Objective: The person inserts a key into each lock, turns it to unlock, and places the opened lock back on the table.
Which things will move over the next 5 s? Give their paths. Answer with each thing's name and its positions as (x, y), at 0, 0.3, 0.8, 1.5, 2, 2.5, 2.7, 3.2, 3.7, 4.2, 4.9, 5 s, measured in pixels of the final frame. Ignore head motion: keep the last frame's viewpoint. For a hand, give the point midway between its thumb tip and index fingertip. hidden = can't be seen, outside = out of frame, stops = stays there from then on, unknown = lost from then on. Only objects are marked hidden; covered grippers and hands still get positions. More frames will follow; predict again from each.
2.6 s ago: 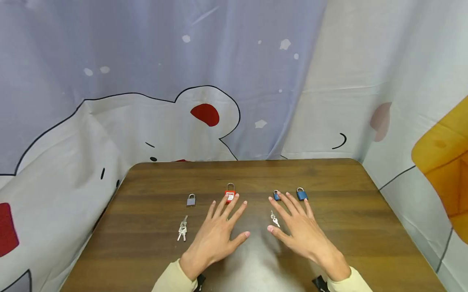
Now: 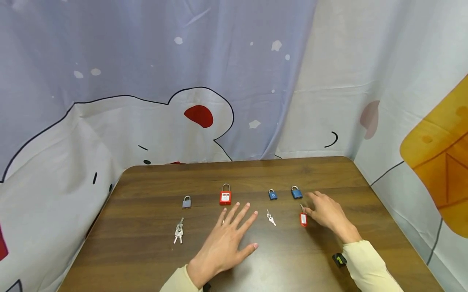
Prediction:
key with red tag: (303, 217) (303, 217) (304, 217) (306, 219) (307, 217) (308, 222) (308, 220) (304, 208) (301, 204) (293, 199) (273, 206) (270, 207)
right hand: (301, 200) (301, 203) (300, 208) (302, 212) (301, 214) (299, 213) (300, 210) (299, 202) (297, 199) (289, 195) (270, 203) (266, 203)

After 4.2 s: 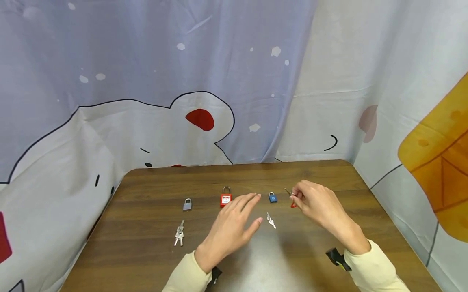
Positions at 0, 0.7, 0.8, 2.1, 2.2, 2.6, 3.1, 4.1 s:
key with red tag: (292, 201) (273, 207) (270, 208) (250, 216) (251, 216) (252, 214) (250, 213) (269, 202)
left hand: (258, 205) (245, 201) (245, 202) (239, 206) (239, 207) (241, 209) (242, 209) (245, 199)
right hand: (289, 197) (269, 204) (266, 205) unknown

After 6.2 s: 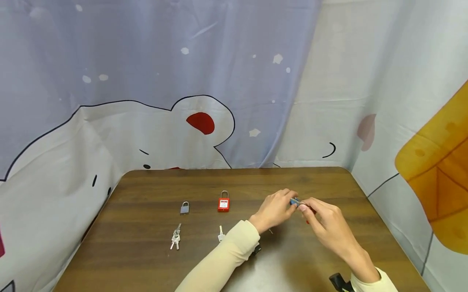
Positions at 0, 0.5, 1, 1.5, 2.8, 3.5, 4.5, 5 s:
key with red tag: (298, 204) (290, 203) (284, 201) (284, 200) (280, 200) (279, 201) (279, 200) (273, 199)
right hand: (296, 208) (290, 208) (284, 203) (284, 202) (279, 203) (280, 205) (279, 204) (274, 202)

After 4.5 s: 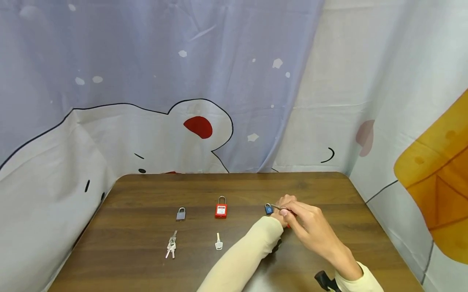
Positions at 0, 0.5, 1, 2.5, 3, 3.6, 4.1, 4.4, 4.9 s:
key with red tag: (279, 208) (272, 207) (274, 204) (268, 212) (271, 219) (265, 218) (258, 217) stops
larger blue padlock: hidden hidden hidden (251, 189) (246, 193) (240, 198) (236, 199) (236, 201) (239, 205)
right hand: (279, 212) (273, 210) (273, 208) (267, 215) (268, 220) (263, 221) (257, 222) (252, 221) (251, 221)

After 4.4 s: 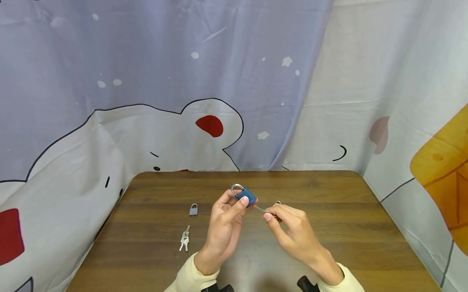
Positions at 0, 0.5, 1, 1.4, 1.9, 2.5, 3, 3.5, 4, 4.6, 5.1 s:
key with red tag: (263, 211) (264, 210) (268, 213) (270, 226) (270, 230) (269, 231) (265, 218) (263, 231) (259, 240) hidden hidden
larger blue padlock: (245, 195) (248, 199) (253, 203) (256, 205) (256, 205) (255, 205) (255, 205) (254, 211) (258, 223) stops
left hand: (243, 195) (245, 199) (251, 203) (254, 205) (254, 205) (254, 206) (254, 206) (254, 211) (258, 225) (255, 226) (254, 225)

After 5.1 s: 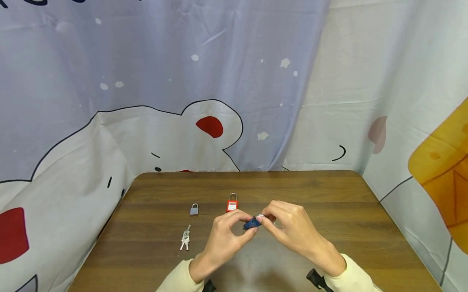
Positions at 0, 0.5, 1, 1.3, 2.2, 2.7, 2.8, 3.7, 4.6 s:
key with red tag: hidden (242, 233) hidden hidden hidden (276, 218) (283, 220) (301, 222) (311, 229)
larger blue padlock: (253, 222) (255, 222) (255, 224) (256, 222) (260, 209) (280, 200) (282, 199) (303, 201) (308, 207)
left hand: (252, 223) (250, 222) (251, 224) (249, 221) (259, 209) (278, 200) (282, 200) (301, 200) (304, 208)
right hand: (258, 218) (265, 218) (269, 225) (267, 214) (287, 204) (282, 213) (280, 215) (290, 224) (296, 228)

